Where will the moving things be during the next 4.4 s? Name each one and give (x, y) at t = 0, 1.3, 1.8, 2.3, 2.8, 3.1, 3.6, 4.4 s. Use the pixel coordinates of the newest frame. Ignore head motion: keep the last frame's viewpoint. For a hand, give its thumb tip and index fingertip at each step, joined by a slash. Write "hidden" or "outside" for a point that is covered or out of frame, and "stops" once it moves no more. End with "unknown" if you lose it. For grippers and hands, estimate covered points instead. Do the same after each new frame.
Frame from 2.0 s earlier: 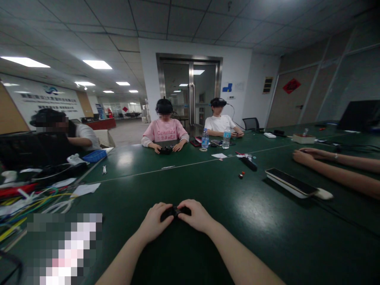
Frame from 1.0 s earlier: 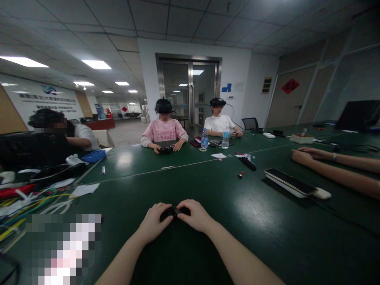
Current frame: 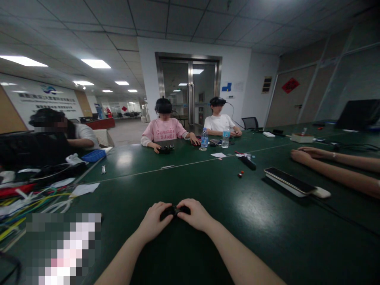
right hand: (179, 215)/(177, 209) (180, 215)/(178, 209) (179, 215)/(177, 209) (179, 216)/(177, 208) (179, 218)/(177, 212) (179, 219)/(176, 212) (182, 206)/(180, 202) (194, 191)/(192, 187)

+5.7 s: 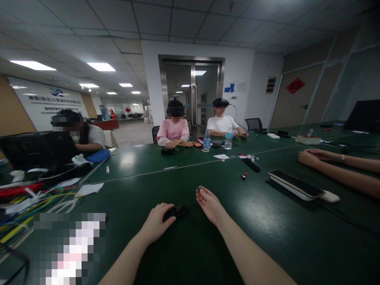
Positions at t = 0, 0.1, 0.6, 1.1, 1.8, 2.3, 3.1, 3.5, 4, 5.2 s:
right hand: (201, 191)/(201, 188) (201, 191)/(200, 187) (201, 191)/(200, 188) (201, 191)/(200, 188) (201, 191)/(200, 188) (201, 190)/(201, 188) (201, 191)/(200, 187) (201, 190)/(200, 187) (201, 191)/(200, 187) (182, 218)/(177, 211)

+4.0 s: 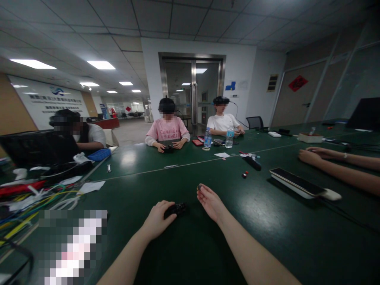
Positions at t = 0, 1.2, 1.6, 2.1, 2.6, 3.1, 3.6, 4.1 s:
right hand: (202, 188)/(201, 185) (182, 215)/(178, 208) stops

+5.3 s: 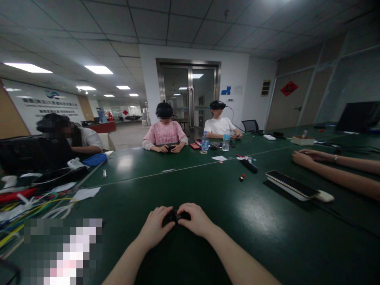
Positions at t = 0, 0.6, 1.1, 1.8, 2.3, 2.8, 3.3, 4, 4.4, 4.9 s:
small battery: hidden hidden (191, 196) (199, 191) (200, 191) (199, 192) (198, 192) (199, 192) (196, 193) (190, 197)
right hand: (180, 222)/(178, 215) (181, 215)/(180, 211) (192, 198)/(191, 192) (202, 190)/(199, 189) (202, 190)/(200, 189) (202, 191)/(200, 189) (202, 191)/(200, 189) (201, 192)/(199, 190) (199, 193)/(196, 191) (192, 198)/(191, 194)

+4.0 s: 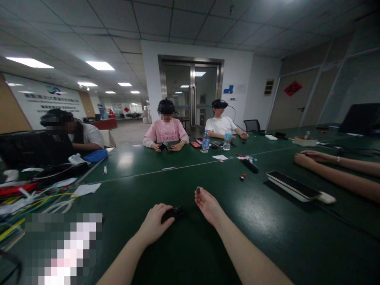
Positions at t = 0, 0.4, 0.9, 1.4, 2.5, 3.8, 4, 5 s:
small battery: (198, 191) (195, 191) (190, 195) hidden hidden hidden hidden hidden
right hand: (201, 190)/(199, 189) (198, 192)/(196, 189) (191, 196)/(190, 192) (180, 214)/(179, 208) (181, 220)/(177, 210) (182, 217)/(180, 214) stops

